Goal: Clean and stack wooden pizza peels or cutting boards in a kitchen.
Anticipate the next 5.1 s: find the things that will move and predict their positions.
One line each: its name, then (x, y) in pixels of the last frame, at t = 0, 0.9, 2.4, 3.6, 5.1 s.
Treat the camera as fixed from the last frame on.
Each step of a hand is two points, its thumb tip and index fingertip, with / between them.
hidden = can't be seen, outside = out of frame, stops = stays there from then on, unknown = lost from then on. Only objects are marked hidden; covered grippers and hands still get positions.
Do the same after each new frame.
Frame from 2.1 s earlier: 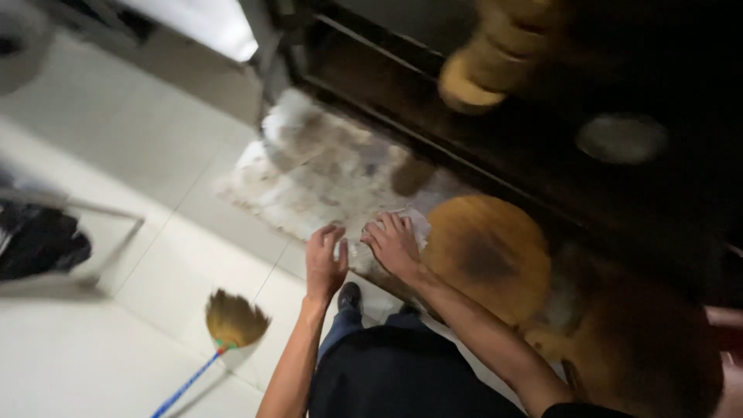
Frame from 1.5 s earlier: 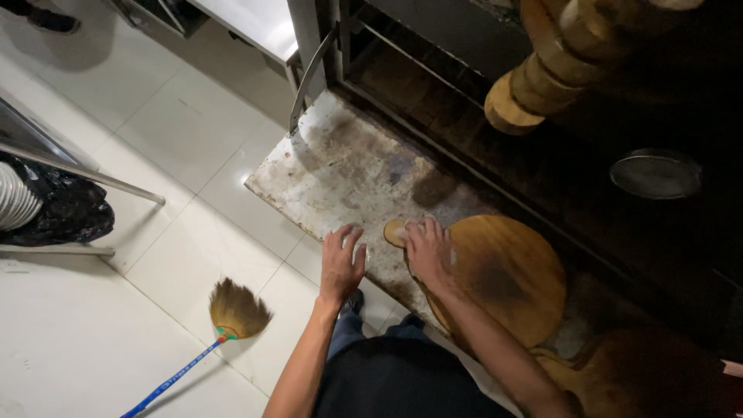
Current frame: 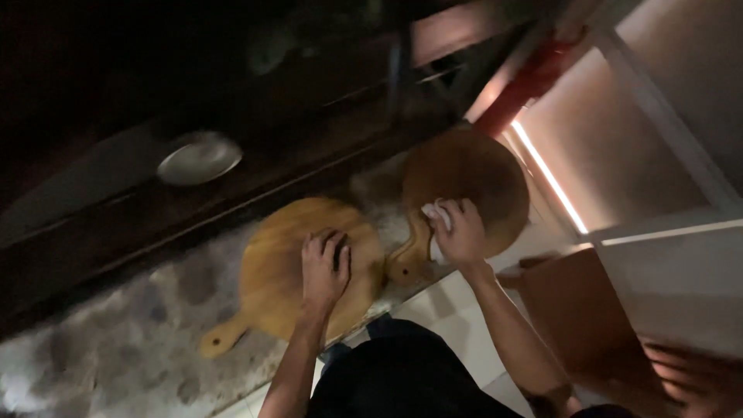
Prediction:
white cleaning cloth: (438, 214) (450, 246) (430, 228) (314, 251) (190, 365)
left hand: (345, 247)/(341, 234) (244, 318)/(228, 308) (406, 248)/(404, 213) (308, 263)/(295, 250) (183, 399)/(145, 397)
right hand: (434, 213)/(440, 203) (314, 254)/(316, 236) (431, 241)/(446, 211) (324, 255)/(316, 235) (198, 362)/(186, 342)

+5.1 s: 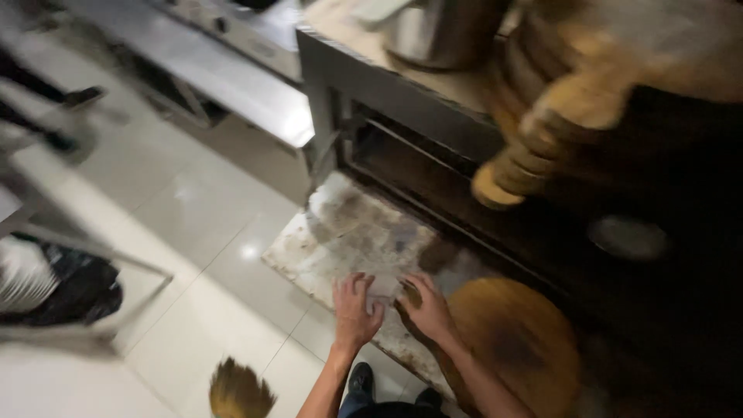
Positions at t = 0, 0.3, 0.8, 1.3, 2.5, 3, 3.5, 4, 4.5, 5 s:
round wooden pizza peel with dark brown center: (509, 348) (509, 348) (501, 341) (504, 343) outside outside outside stops
left hand: (377, 302)/(371, 277) (438, 314)/(443, 289) (460, 312)/(455, 286) (479, 312)/(465, 284) (639, 391)/(625, 356) (642, 404)/(619, 375) (646, 412)/(628, 376) (581, 368)/(576, 337) (536, 333)/(529, 302) (572, 310)/(574, 279)
right hand: (399, 295)/(405, 276) (490, 316)/(498, 301) (532, 357)/(552, 345) (531, 346)/(545, 343) outside outside outside/(722, 410) (610, 386)/(627, 363) (562, 352)/(582, 327) (593, 329)/(618, 300)

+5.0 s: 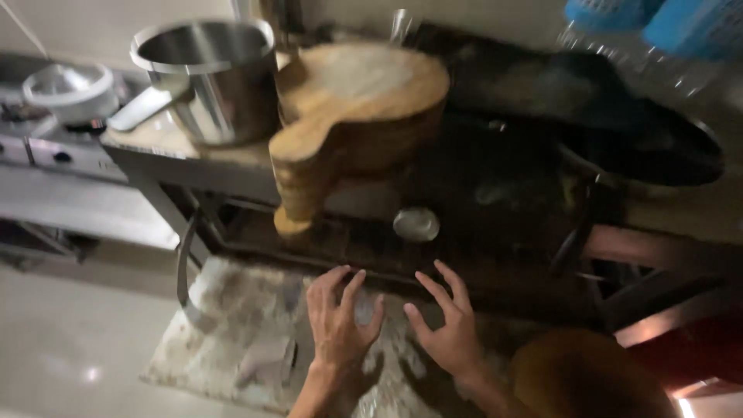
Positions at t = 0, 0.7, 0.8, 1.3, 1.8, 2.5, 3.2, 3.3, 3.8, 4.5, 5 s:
round wooden pizza peel with gray worn center: (362, 79) (362, 79) (362, 79) (362, 79) (351, 82) (347, 80) (361, 104) (372, 119) (424, 244) (462, 361) (465, 365)
left hand: (377, 297)/(360, 271) (318, 112)/(288, 57) (320, 96)/(288, 37) (302, 93)/(274, 44) (308, 95)/(283, 62) (311, 108)/(288, 70) (309, 155)/(274, 89) (313, 177)/(274, 104) (362, 339)/(305, 260) outside/(371, 399) outside/(392, 385)
right hand: (407, 307)/(418, 275) (399, 143)/(422, 111) (395, 124)/(421, 95) (392, 118)/(415, 94) (394, 114)/(417, 93) (388, 111)/(400, 94) (414, 171)/(433, 143) (427, 196)/(444, 166) (494, 353)/(515, 304) outside/(528, 416) outside

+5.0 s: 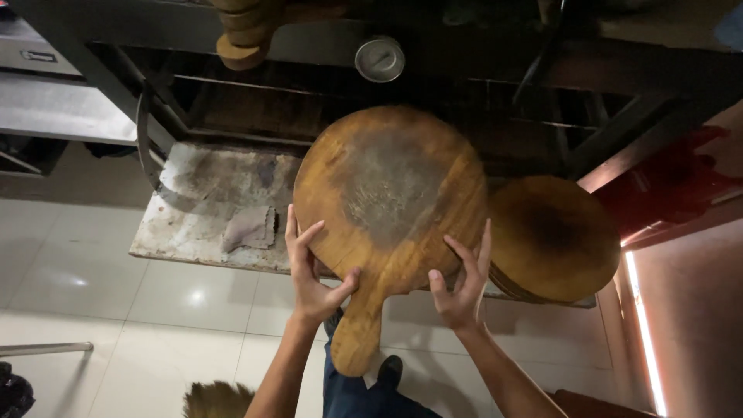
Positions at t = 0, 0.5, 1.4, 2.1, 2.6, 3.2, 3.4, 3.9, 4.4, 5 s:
white cleaning cloth: (250, 229) (250, 229) (250, 229) (250, 229) (250, 229) (241, 227) (253, 203) (344, 182) (389, 178) (366, 202)
round wooden pizza peel with gray worn center: (390, 197) (393, 193) (370, 193) (365, 189) (366, 195) stops
left hand: (357, 267)/(322, 221) (360, 242)/(345, 209) (334, 215)/(323, 187) (327, 214)/(316, 183) (245, 219)/(233, 208) (248, 230)/(231, 220) (251, 204)/(241, 190) (341, 168)/(343, 165) (358, 178)/(363, 145) (370, 184)/(371, 177)
right hand: (434, 268)/(446, 238) (419, 251)/(432, 229) (365, 243)/(386, 226) (353, 238)/(375, 219) (268, 222)/(269, 204) (256, 221)/(245, 218) (267, 197)/(258, 186) (365, 173)/(364, 167) (396, 163)/(394, 159) (403, 159)/(394, 162)

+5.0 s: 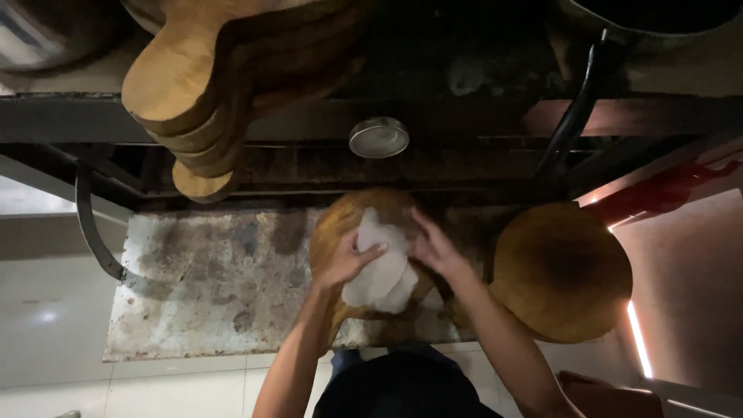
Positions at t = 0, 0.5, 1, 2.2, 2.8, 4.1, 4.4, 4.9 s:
white cleaning cloth: (381, 265) (381, 255) (391, 238) (340, 226) (322, 211) (338, 239) (338, 271) (353, 279)
round wooden pizza peel with gray worn center: (374, 247) (374, 247) (374, 247) (367, 244) (367, 246) (376, 268) (378, 266) (387, 259)
left hand: (384, 247)/(383, 235) (365, 239)/(355, 215) (370, 257)/(361, 243) (325, 275)/(306, 256) (310, 276)/(304, 259) (305, 264)/(308, 249) (304, 264)/(308, 255) (320, 265)/(317, 259)
right hand: (416, 212)/(402, 212) (407, 232)/(390, 240) (405, 230)/(401, 221) (335, 233)/(326, 215) (334, 219)/(315, 208) (348, 251)/(328, 234) (334, 296)/(323, 294) (358, 293)/(334, 287)

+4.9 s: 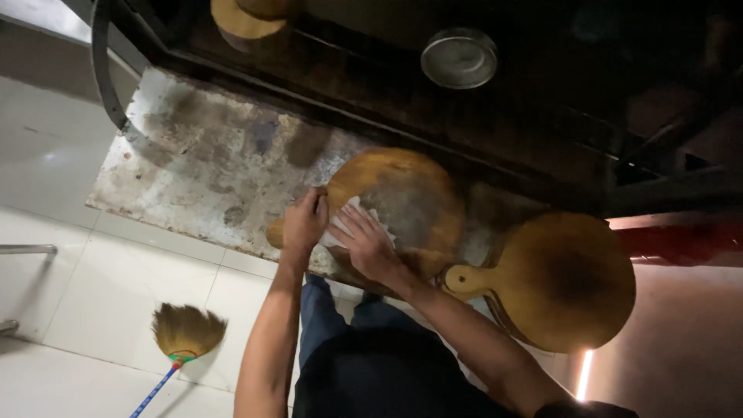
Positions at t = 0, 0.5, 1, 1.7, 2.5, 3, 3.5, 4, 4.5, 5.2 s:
white cleaning cloth: (355, 223) (431, 174) (428, 200) (406, 210) (420, 229) (337, 255) (403, 235) (325, 225) (313, 219) (240, 232)
round wooden pizza peel with gray worn center: (392, 216) (389, 220) (371, 218) (374, 214) (375, 209) (373, 216) (365, 213) (370, 216) (344, 214) (348, 217)
left hand: (324, 199)/(323, 192) (343, 209)/(347, 188) (354, 195)/(360, 180) (355, 193)/(362, 179) (363, 209)/(367, 201) (348, 215)/(356, 212) (331, 216)/(337, 210) (322, 193)/(331, 186) (243, 196)/(253, 190) (238, 251)/(226, 218)
right hand: (355, 240)/(332, 225) (436, 191)/(427, 165) (423, 219)/(431, 194) (393, 220)/(395, 196) (400, 245)/(417, 220) (308, 259)/(320, 243) (393, 251)/(407, 229) (297, 234)/(293, 219) (302, 231)/(293, 215) (239, 242)/(229, 228)

